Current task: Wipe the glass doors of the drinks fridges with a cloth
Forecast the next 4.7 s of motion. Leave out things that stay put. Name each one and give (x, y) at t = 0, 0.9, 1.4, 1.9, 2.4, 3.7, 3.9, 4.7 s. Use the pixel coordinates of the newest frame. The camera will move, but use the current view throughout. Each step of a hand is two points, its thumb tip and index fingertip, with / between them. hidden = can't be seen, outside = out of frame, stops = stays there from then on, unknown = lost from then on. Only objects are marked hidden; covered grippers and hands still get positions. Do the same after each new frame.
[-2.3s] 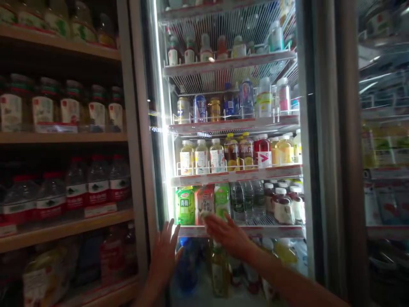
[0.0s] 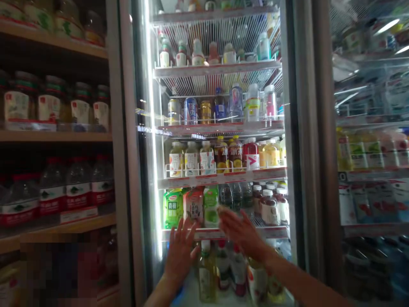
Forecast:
small whitish wiping cloth: (224, 213) (292, 176) (289, 166) (248, 186) (199, 182) (225, 204) (147, 191) (232, 192)
left hand: (194, 237)/(197, 219) (210, 213)/(209, 196) (210, 213)/(210, 195) (264, 205)/(262, 189) (218, 195)/(216, 181) (216, 217)/(224, 206) (173, 197)/(166, 184) (223, 200)/(233, 190)
right hand: (230, 225)/(220, 218) (284, 195)/(286, 179) (273, 192)/(278, 178) (267, 208)/(267, 193) (268, 211)/(277, 195) (271, 213)/(276, 198) (269, 213)/(277, 198) (275, 215)/(277, 199)

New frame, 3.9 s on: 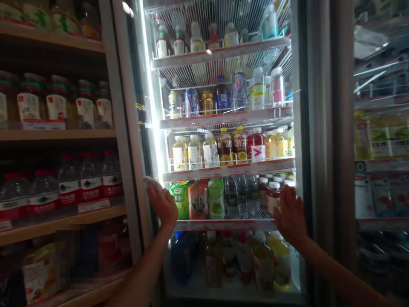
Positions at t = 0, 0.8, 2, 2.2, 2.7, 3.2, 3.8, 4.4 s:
small whitish wiping cloth: (151, 185) (235, 185) (285, 166) (279, 231) (227, 197) (196, 185) (183, 156) hidden
left hand: (177, 191)/(169, 179) (226, 194)/(236, 184) (282, 196)/(290, 185) (270, 230)/(281, 224) (218, 212)/(227, 203) (196, 208)/(204, 199) (192, 177)/(193, 163) unknown
right hand: (275, 207)/(283, 191) (281, 209)/(283, 192) (328, 230)/(334, 210) (318, 232)/(319, 213) (275, 224)/(271, 207) (258, 219)/(248, 204) (260, 220)/(251, 205) (278, 205)/(275, 188)

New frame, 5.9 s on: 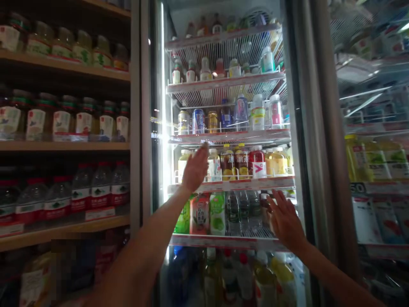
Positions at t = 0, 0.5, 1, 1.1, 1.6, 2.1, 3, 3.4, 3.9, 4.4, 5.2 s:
small whitish wiping cloth: (204, 149) (160, 164) (177, 192) (192, 221) (199, 181) (249, 179) (223, 228) (232, 200) (218, 210) (243, 148) (273, 200)
left hand: (209, 171)/(213, 159) (174, 186)/(173, 173) (180, 209)/(180, 197) (189, 226)/(194, 216) (204, 201)/(198, 184) (192, 213)/(178, 193) unknown
right hand: (273, 212)/(268, 196) (269, 214)/(267, 199) (268, 215)/(266, 201) (268, 216)/(266, 201) (202, 208)/(193, 193) (250, 195)/(246, 184) (246, 224)/(226, 220) (253, 210)/(234, 204) (237, 215)/(216, 212) (253, 172)/(238, 160) (280, 227)/(273, 215)

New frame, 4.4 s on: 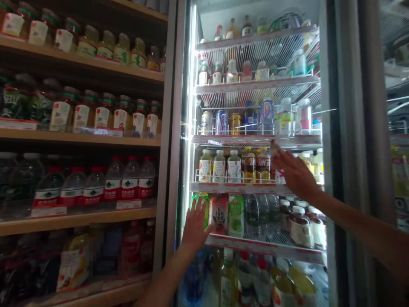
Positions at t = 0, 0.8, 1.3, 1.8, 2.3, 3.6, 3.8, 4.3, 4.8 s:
small whitish wiping cloth: (275, 151) (304, 206) (322, 234) (278, 250) (226, 252) (286, 230) (321, 184) (341, 174) (287, 168)
left hand: (208, 222)/(206, 202) (211, 225)/(207, 208) (217, 223)/(214, 204) (211, 240)/(212, 222) (193, 253)/(200, 234) (235, 230)/(236, 212) (236, 224)/(236, 205) (235, 221)/(237, 204) (232, 203)/(223, 185)
right hand: (284, 176)/(270, 163) (311, 235)/(305, 222) (317, 257)/(313, 239) (298, 260)/(279, 247) (248, 261)/(228, 254) (306, 246)/(287, 232) (319, 219)/(315, 202) (319, 200)/(324, 184) (290, 194)/(286, 178)

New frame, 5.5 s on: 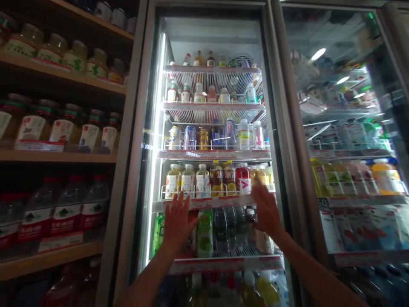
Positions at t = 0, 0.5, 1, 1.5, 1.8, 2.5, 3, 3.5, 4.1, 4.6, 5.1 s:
small whitish wiping cloth: (257, 185) (255, 182) (226, 185) (187, 180) (184, 180) (186, 164) (250, 169) (219, 169) (249, 198) (231, 195) (226, 191)
left hand: (198, 215)/(189, 196) (196, 215)/(188, 197) (233, 207)/(233, 191) (196, 195)/(194, 183) (186, 194)/(187, 181) (198, 176)/(194, 162) (250, 187)/(254, 176) (220, 190)/(224, 178) (240, 210)/(246, 199) (222, 207)/(228, 195) (220, 208)/(226, 195)
right hand: (260, 203)/(254, 189) (252, 202)/(248, 188) (243, 205)/(246, 188) (248, 207)/(252, 192) (250, 208)/(252, 193) (270, 208)/(273, 192) (301, 215)/(304, 198) (269, 214)/(266, 198) (262, 213)/(262, 198) (242, 208)/(237, 192) (240, 210)/(238, 194)

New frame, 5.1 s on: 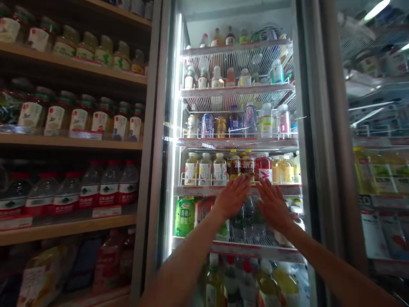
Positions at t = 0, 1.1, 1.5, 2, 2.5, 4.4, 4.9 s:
small whitish wiping cloth: (245, 179) (234, 170) (173, 163) (201, 162) hidden (248, 215) (216, 260)
left hand: (239, 196)/(245, 183) (233, 188)/(236, 175) (195, 175)/(186, 160) (211, 194)/(197, 168) (210, 191)/(195, 168) (206, 240)/(201, 216) (197, 255)/(199, 232)
right hand: (260, 199)/(258, 183) (263, 201)/(259, 185) (261, 200)/(254, 184) (208, 181)/(201, 170) unknown

